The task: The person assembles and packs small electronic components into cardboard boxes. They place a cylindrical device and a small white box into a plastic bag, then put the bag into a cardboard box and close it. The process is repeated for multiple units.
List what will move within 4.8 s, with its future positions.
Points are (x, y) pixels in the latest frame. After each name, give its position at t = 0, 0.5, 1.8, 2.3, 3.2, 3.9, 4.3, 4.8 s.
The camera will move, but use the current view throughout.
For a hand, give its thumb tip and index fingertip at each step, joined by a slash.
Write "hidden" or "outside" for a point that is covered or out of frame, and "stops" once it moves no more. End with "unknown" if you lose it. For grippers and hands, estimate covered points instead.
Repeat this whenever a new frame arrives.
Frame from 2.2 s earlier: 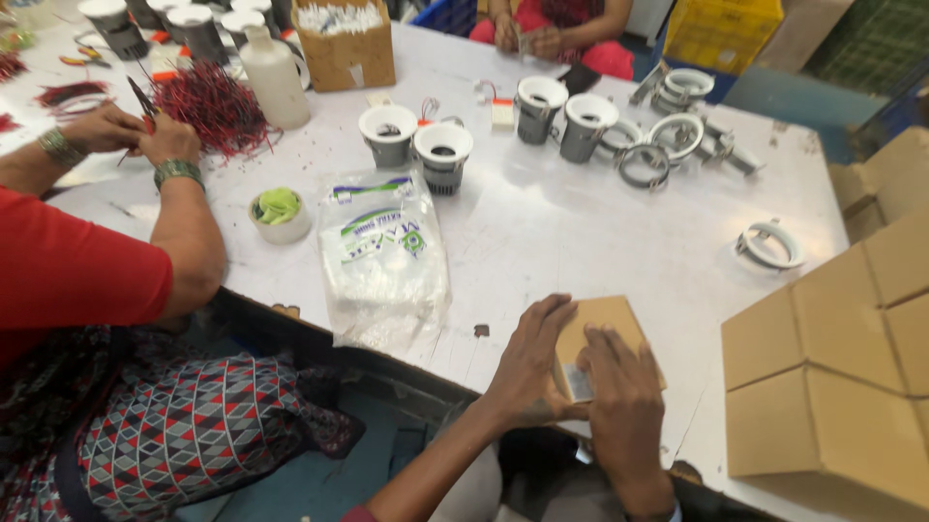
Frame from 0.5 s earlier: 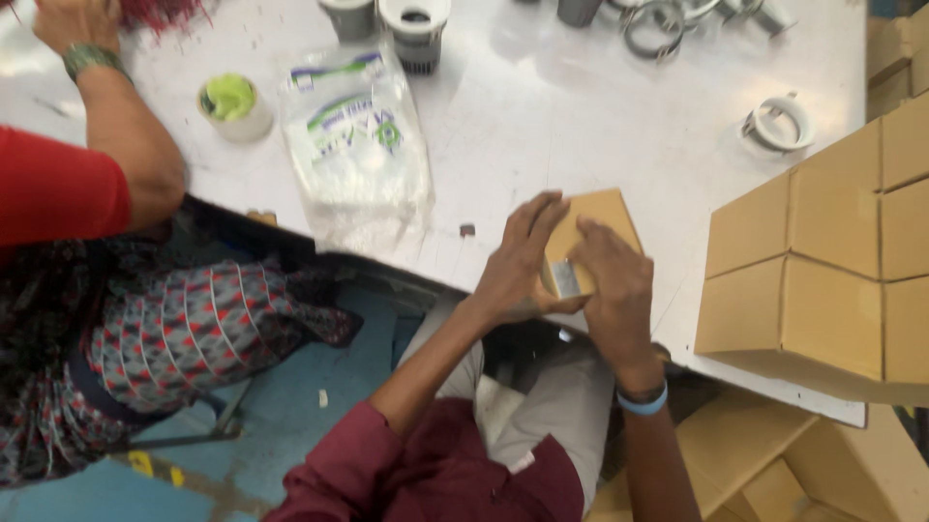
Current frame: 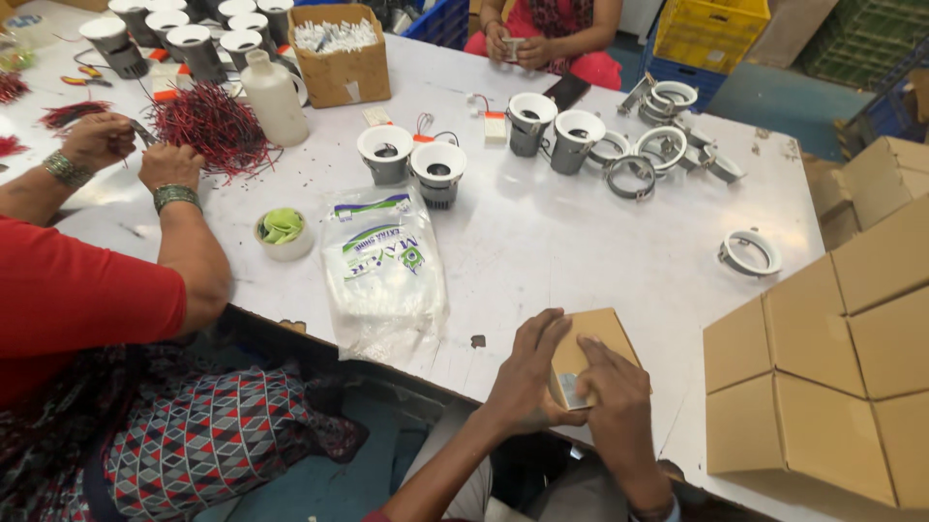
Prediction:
small brown cardboard box: (591, 355) (594, 350) (569, 360) (549, 361) (569, 381) (586, 397) (584, 373) (574, 354)
left hand: (588, 417)/(565, 319) (588, 407)/(569, 316) (566, 383)/(597, 333) (605, 381)/(588, 312) (615, 409)/(607, 343) (512, 312)/(534, 284) (547, 345)/(556, 316) (559, 331)/(531, 276)
right hand: (588, 379)/(583, 358) (582, 371)/(585, 363) (628, 495)/(627, 486) (619, 491)/(660, 475) (541, 429)/(640, 370) (574, 452)/(672, 379) (534, 426)/(633, 390) (588, 378)/(620, 351)

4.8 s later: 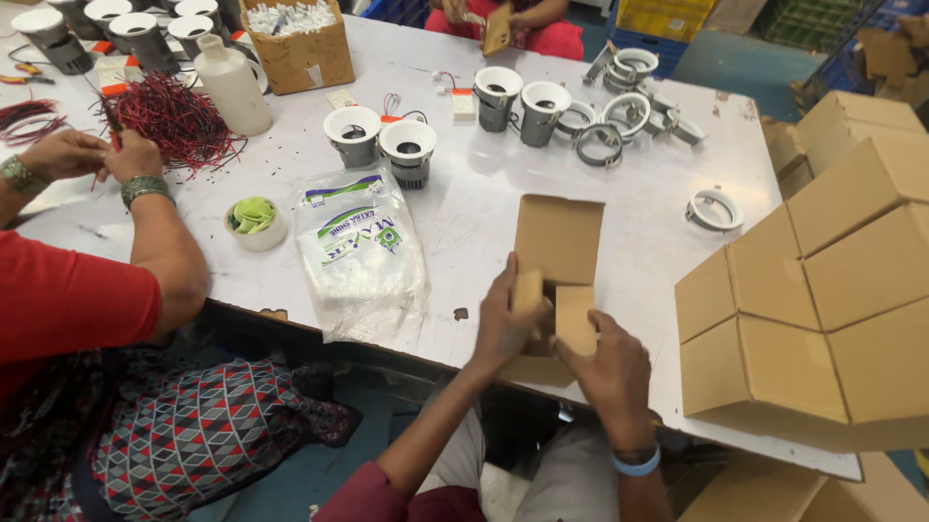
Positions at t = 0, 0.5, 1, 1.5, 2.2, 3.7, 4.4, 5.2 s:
small brown cardboard box: (555, 319) (559, 319) (580, 317) (579, 306) (588, 292) (632, 312) stops
white and grey cylindrical downlight: (408, 151) (408, 151) (408, 151) (408, 146) (500, 303) (508, 308) stops
small white and orange driver box: (390, 120) (390, 120) (390, 120) (390, 120) (467, 191) (482, 214) stops
clear plastic bag: hidden hidden hidden hidden hidden hidden (376, 300) (372, 347)
left hand: (538, 297)/(507, 247) (478, 285)/(503, 286) (512, 325)/(521, 306) (428, 162)/(418, 136) (500, 343)/(490, 305) (377, 294)/(377, 270) (396, 296)/(379, 285) (377, 332)/(381, 324)
right hand: (568, 339)/(596, 311) (602, 361)/(598, 340) (606, 376)/(610, 356) (567, 364)/(604, 349) (567, 356)/(608, 338) (592, 434)/(601, 429) (509, 413)/(512, 404) (382, 316)/(386, 291)

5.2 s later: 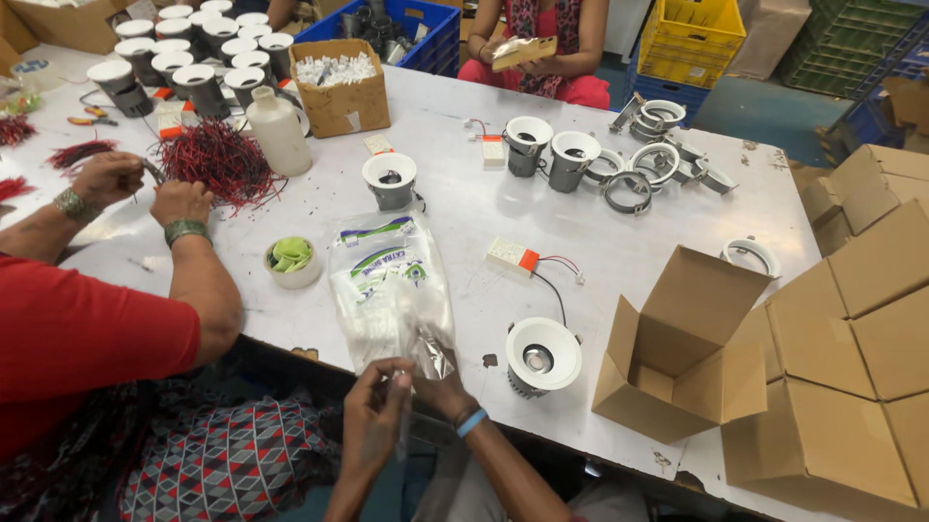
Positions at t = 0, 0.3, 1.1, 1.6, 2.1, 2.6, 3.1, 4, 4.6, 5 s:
clear plastic bag: (399, 391) (475, 471) outside (513, 480) (512, 499) (536, 497) (520, 492) (536, 492) (539, 401) (552, 421)
left hand: (405, 376)/(409, 367) outside (380, 440)/(385, 427) (418, 422)/(425, 410) (454, 436)/(444, 474) (507, 457)/(491, 459) (474, 445)/(469, 428) (484, 420)/(490, 434) (518, 309)/(517, 318) (508, 316)/(514, 332)
right hand: (407, 356)/(412, 331) (413, 350)/(405, 311) (571, 449)/(519, 426) (610, 489)/(607, 482) (595, 484)/(606, 478) (573, 486)/(574, 482) outside/(526, 498) (571, 482)/(536, 485) (586, 359)/(577, 357) (566, 383)/(578, 362)

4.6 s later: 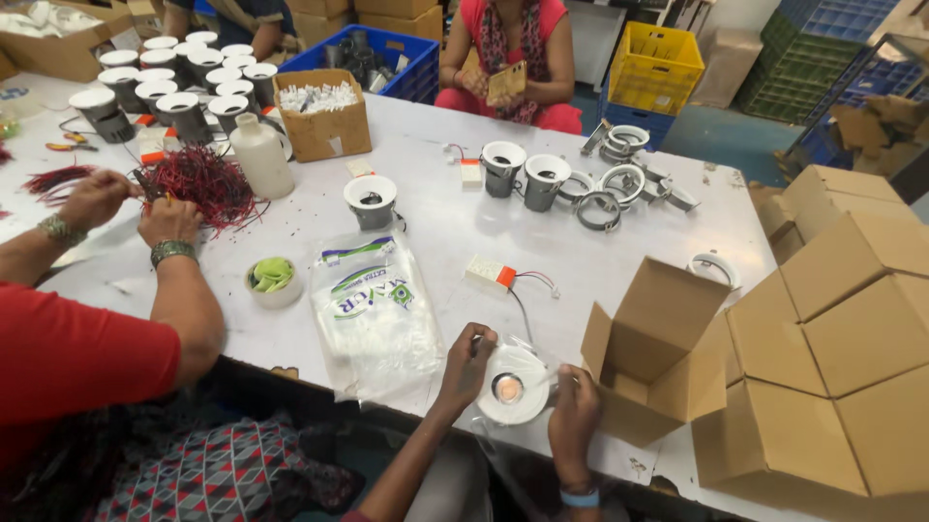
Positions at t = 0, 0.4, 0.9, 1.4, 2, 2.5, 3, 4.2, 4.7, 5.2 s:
white and grey cylindrical downlight: (512, 386) (516, 387) (517, 385) (517, 386) (497, 411) (441, 370) (496, 448) (676, 387) (659, 337) (582, 361)
small white and orange driver box: (491, 274) (491, 274) (491, 274) (491, 274) (491, 274) (491, 274) (483, 367) (567, 327) (568, 327) (507, 368)
clear plastic bag: (520, 413) (532, 433) (536, 409) (528, 411) (505, 428) (444, 377) (501, 451) (674, 380) (662, 329) (582, 350)
left hand: (496, 323)/(497, 332) (487, 329)/(494, 345) (486, 350)/(484, 352) (484, 364)/(478, 359) (465, 359)/(487, 363) (444, 341)/(452, 345) (477, 361)/(477, 356) (607, 353)/(573, 318) (603, 341)/(553, 307) (539, 375)/(520, 359)
right hand: (564, 371)/(555, 370) (546, 396)/(557, 375) (549, 399)/(552, 384) (532, 407)/(541, 383) (513, 407)/(532, 389) (527, 384)/(508, 385) (527, 453)/(499, 417) (656, 366)/(663, 343) (670, 306)/(690, 292) (592, 341)/(604, 333)

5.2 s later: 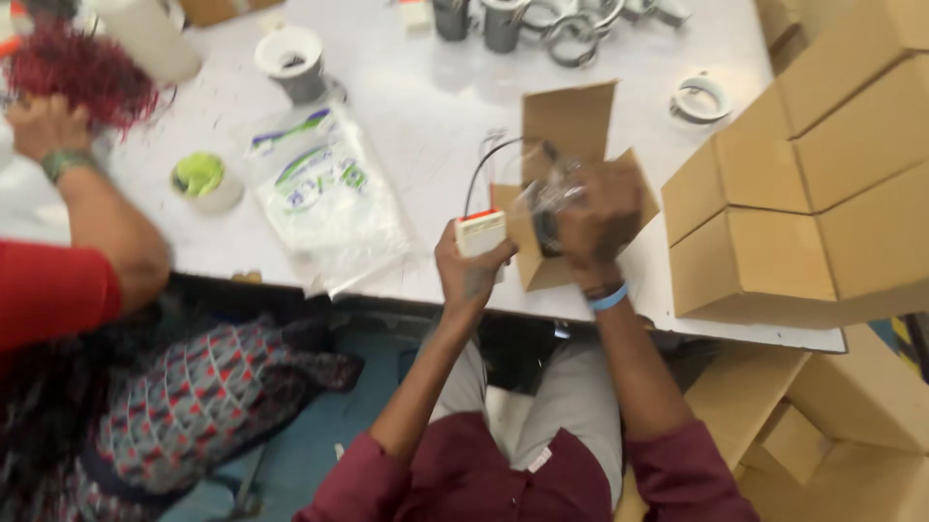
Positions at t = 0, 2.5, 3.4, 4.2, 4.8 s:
small brown cardboard box: (566, 225) (518, 203) (562, 232) stops
white and grey cylindrical downlight: (559, 213) hidden (558, 243) stops
small white and orange driver box: (480, 233) hidden (595, 231) (593, 232) (590, 218)
clear plastic bag: (559, 203) hidden (558, 237) stops
left hand: (514, 236)/(493, 223) (567, 165)/(564, 132) (549, 238)/(561, 204) (570, 235)/(565, 211) (570, 227)/(556, 196)
right hand: (570, 191)/(581, 181) (568, 173)/(568, 146) (576, 249)/(601, 243) (603, 205)/(602, 185) (580, 219)/(593, 179)

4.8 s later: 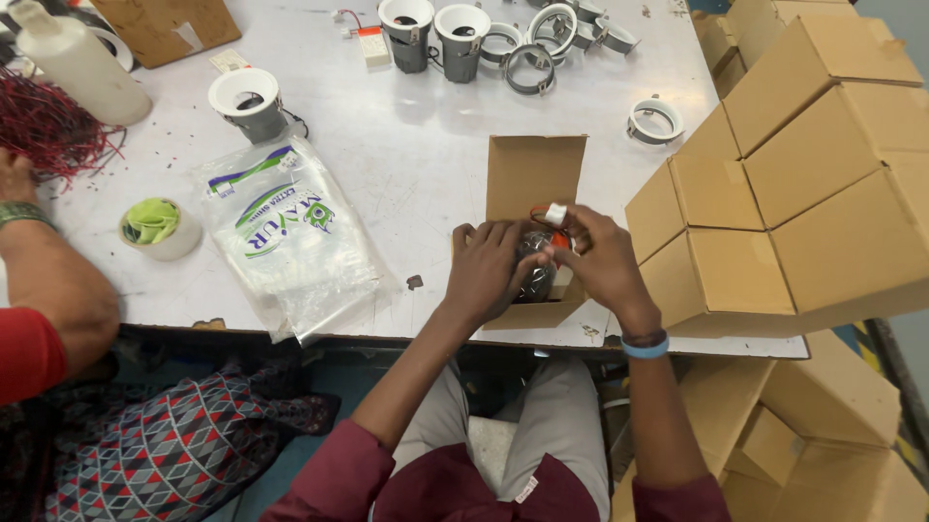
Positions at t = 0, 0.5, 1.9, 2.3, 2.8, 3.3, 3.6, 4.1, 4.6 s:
small white and orange driver box: (560, 244) (564, 257) (565, 270) (568, 264) (566, 256) (564, 262) (560, 244) stops
left hand: (541, 256)/(525, 225) (529, 246)/(522, 234) (542, 287)/(539, 267) (564, 250)/(555, 242) (550, 236)/(548, 227) (549, 264)/(541, 214) (547, 289)/(521, 216) (532, 281)/(524, 206) (537, 251)/(530, 220)
right hand: (551, 246)/(560, 206) (562, 261)/(574, 216) (559, 302)/(565, 291) (559, 302)/(568, 284) (553, 282)/(571, 253) (555, 275)/(553, 232) (559, 264)/(550, 217) (556, 258)/(549, 215) (543, 252)/(549, 219)

